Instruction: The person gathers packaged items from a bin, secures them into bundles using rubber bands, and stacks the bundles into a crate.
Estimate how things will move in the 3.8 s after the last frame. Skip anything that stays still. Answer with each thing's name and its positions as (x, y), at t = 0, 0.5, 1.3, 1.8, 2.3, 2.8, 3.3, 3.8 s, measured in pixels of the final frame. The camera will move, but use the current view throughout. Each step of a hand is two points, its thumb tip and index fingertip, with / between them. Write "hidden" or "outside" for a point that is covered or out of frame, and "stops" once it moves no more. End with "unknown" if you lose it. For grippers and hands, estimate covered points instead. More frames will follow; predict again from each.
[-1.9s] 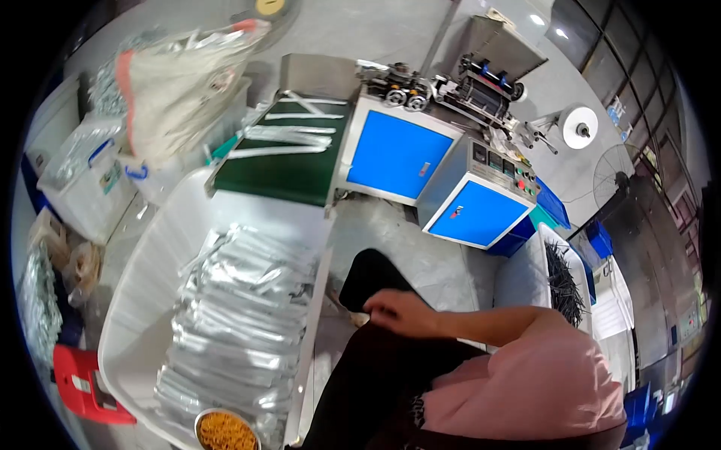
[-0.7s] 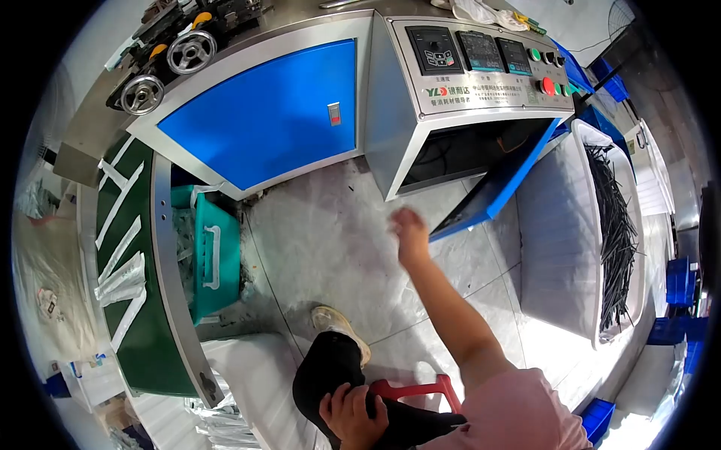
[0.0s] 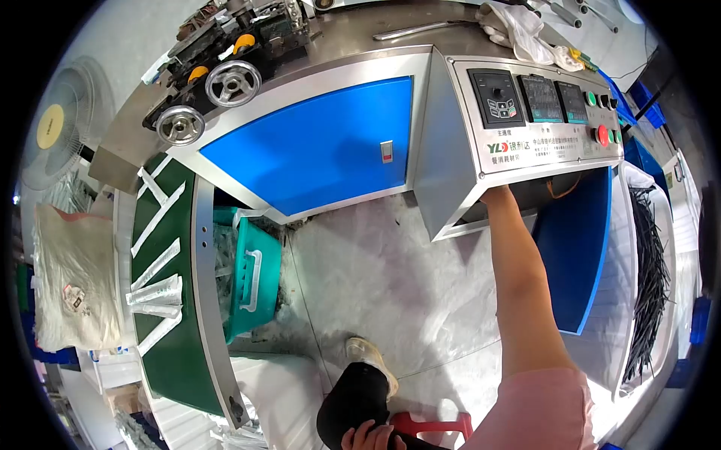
small blue cabinet door: (575, 247) (575, 247) (539, 218) (511, 219) stops
left hand: (398, 435)/(392, 429) (383, 446)/(377, 440) outside outside outside outside outside outside
right hand: (485, 142)/(477, 143) (472, 205)/(470, 204) (497, 184)/(473, 177) outside outside/(254, 438) outside outside outside

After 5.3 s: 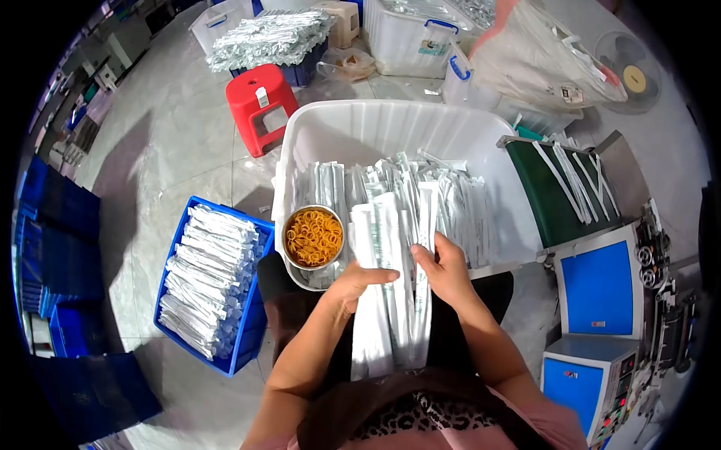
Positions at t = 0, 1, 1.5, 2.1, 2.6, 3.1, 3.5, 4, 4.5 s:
bundle of white wrapped straws: (390, 283) (347, 282) (264, 302) (282, 301) (354, 310) (387, 310) (401, 322) (213, 277) (210, 265)
left hand: (394, 276)/(396, 251) (356, 292)/(400, 266) (276, 301)/(278, 279) (295, 293)/(291, 272) (358, 316)/(375, 294) (404, 321)/(413, 283) (422, 338)/(424, 292) (235, 303)/(207, 287) (244, 262)/(233, 259)
right hand: (413, 247)/(418, 246) (348, 217)/(354, 235) (310, 236)/(310, 234) (305, 240)/(306, 237) (391, 200)/(390, 204) (412, 265)/(404, 224) (415, 292)/(407, 219) (346, 294)/(338, 274) (415, 235)/(423, 228)

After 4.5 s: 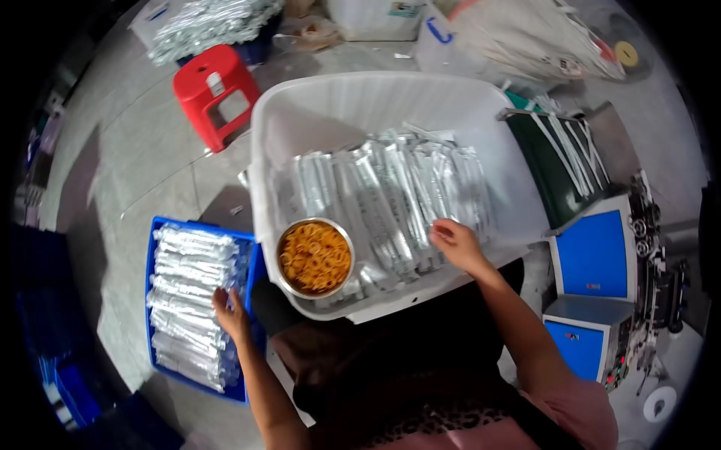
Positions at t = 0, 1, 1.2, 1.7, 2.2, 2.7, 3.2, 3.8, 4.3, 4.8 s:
bundle of white wrapped straws: hidden (466, 192) (473, 198) (471, 198) (472, 194) (461, 196) (423, 198) (425, 289) (433, 344) (341, 358)
left hand: (231, 291)/(217, 289) (299, 304)/(283, 294) (305, 286)/(291, 281) (308, 280)/(298, 273) (307, 278)/(301, 269) (303, 290)/(293, 281) (304, 290)/(296, 282) (448, 275)/(432, 245) (441, 336)/(456, 308) (363, 370)/(353, 335)
right hand: (426, 238)/(431, 227) (452, 200)/(480, 192) (465, 210)/(490, 195) (470, 206)/(478, 194) (466, 195)/(471, 189) (456, 205)/(474, 190) (422, 214)/(433, 193) (417, 329)/(423, 277) (410, 288)/(394, 255) (280, 276)/(275, 282)

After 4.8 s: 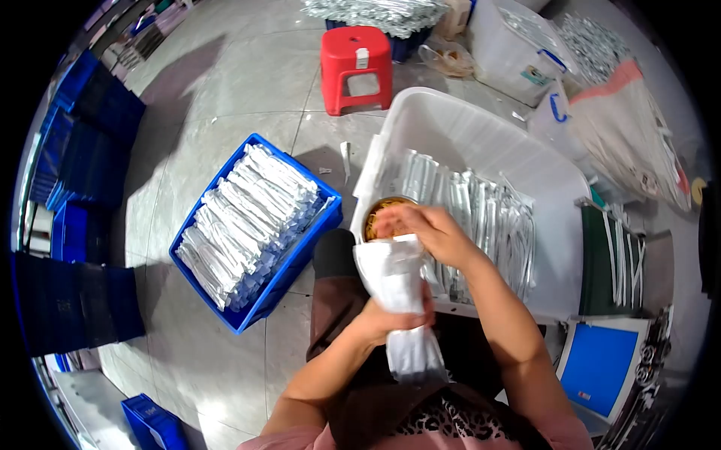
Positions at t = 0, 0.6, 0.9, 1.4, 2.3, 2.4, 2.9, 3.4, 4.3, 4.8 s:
bundle of white wrapped straws: (403, 306) (248, 226) (262, 245) (349, 310) (375, 313) (383, 313) (431, 338) (453, 355) (365, 328) (254, 276)
single white wrapped straw: hidden (311, 214) (289, 196) (363, 285) hidden hidden hidden hidden hidden hidden
left hand: (417, 323)/(419, 294) (292, 279)/(303, 261) (297, 282)/(307, 264) (336, 290)/(349, 259) (381, 300)/(384, 263) (393, 300)/(396, 266) (423, 350)/(442, 313) (450, 347)/(461, 329) (407, 356)/(391, 317) (248, 266)/(259, 264)
right hand: (397, 215)/(382, 221) (322, 207)/(326, 209) (313, 189)/(315, 192) (417, 344)/(417, 339) (401, 251)/(400, 245) (402, 275)/(402, 268) (474, 276)/(473, 281) (464, 318)/(479, 261) (372, 324)/(370, 291) (345, 301)/(347, 261)

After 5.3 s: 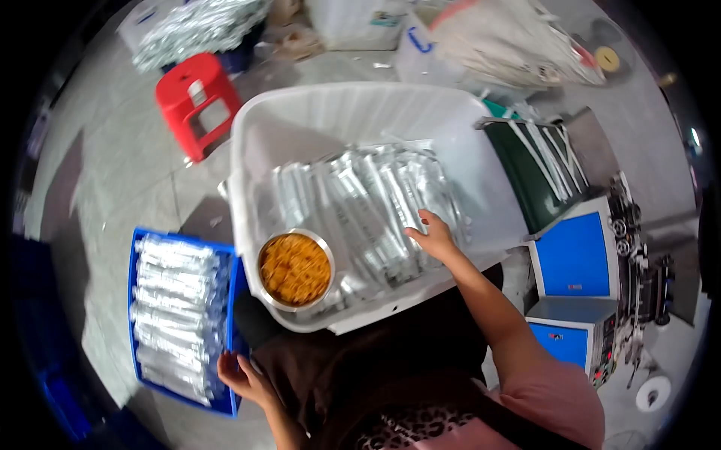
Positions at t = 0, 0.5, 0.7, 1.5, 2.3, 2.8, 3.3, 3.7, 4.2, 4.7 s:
bundle of white wrapped straws: hidden (407, 214) (409, 216) (381, 205) (467, 236) (429, 334) (395, 366) (294, 377) (317, 362) (296, 375)
single white straw wrapper: hidden hidden hidden hidden hidden hidden hidden hidden (345, 359) (375, 221)
left hand: (239, 357)/(226, 355) (311, 320)/(298, 308) (311, 319)/(300, 305) (313, 320)/(304, 306) (489, 273)/(453, 184) (432, 331)/(446, 293) (408, 362)/(414, 328) (297, 369)/(290, 337) (318, 359)/(311, 323) (294, 376)/(283, 335)
right hand: (405, 231)/(420, 212) (397, 218)/(418, 211) (397, 218)/(411, 214) (378, 218)/(390, 205) (500, 306)/(441, 258) (472, 200)/(454, 154) (355, 306)/(343, 297) (289, 321)/(292, 306) (318, 332)/(316, 325) (373, 187)/(375, 186)

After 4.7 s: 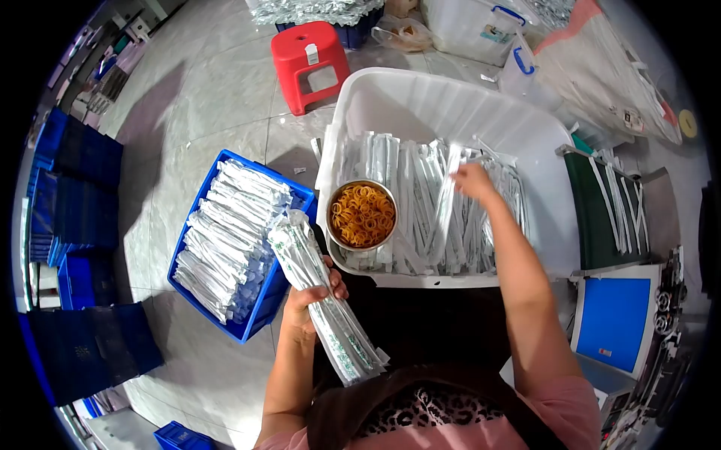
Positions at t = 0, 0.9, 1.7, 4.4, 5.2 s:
bundle of white wrapped straws: (324, 297) (344, 296) (414, 336) hidden hidden
left hand: (323, 293)/(330, 259) (362, 316)/(372, 274) (426, 350)/(458, 299) (538, 357)/(550, 344) (536, 350)/(541, 343)
right hand: (452, 171)/(453, 172) (382, 245)/(387, 240) (433, 328)/(426, 262) (590, 413)/(596, 424) (600, 434)/(603, 440)

